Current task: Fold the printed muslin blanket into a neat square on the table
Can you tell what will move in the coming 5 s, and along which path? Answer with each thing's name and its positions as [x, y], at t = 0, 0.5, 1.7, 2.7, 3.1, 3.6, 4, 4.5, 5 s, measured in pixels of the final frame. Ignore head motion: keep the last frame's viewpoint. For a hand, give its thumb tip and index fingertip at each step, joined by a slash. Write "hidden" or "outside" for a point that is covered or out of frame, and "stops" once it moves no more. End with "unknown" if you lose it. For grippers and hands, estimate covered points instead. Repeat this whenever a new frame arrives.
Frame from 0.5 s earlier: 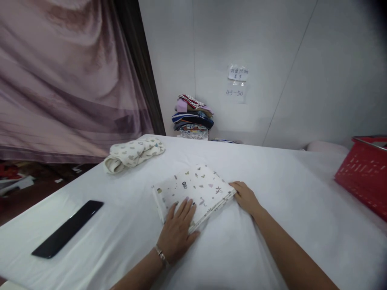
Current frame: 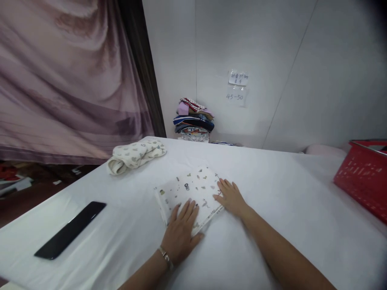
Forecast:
left hand: [201, 235]/[201, 208] [191, 212]/[184, 196] [179, 201]/[171, 190] [153, 194]/[155, 189] [158, 193]/[157, 189] [160, 194]/[159, 189] [163, 192]/[157, 185] [177, 202]/[174, 191] [177, 203]/[173, 191]
right hand: [214, 197]/[216, 182] [216, 197]/[219, 184] [191, 198]/[195, 186] [193, 186]/[195, 177] [168, 220]/[170, 202] [160, 276]/[158, 241] [195, 232]/[193, 212] [226, 192]/[228, 183] [223, 187]/[226, 189]

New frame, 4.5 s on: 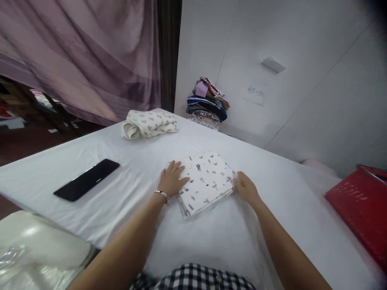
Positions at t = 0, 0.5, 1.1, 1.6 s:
left hand: [188, 178]/[185, 168] [188, 178]/[184, 167] [182, 172]/[168, 162] [182, 177]/[166, 168]

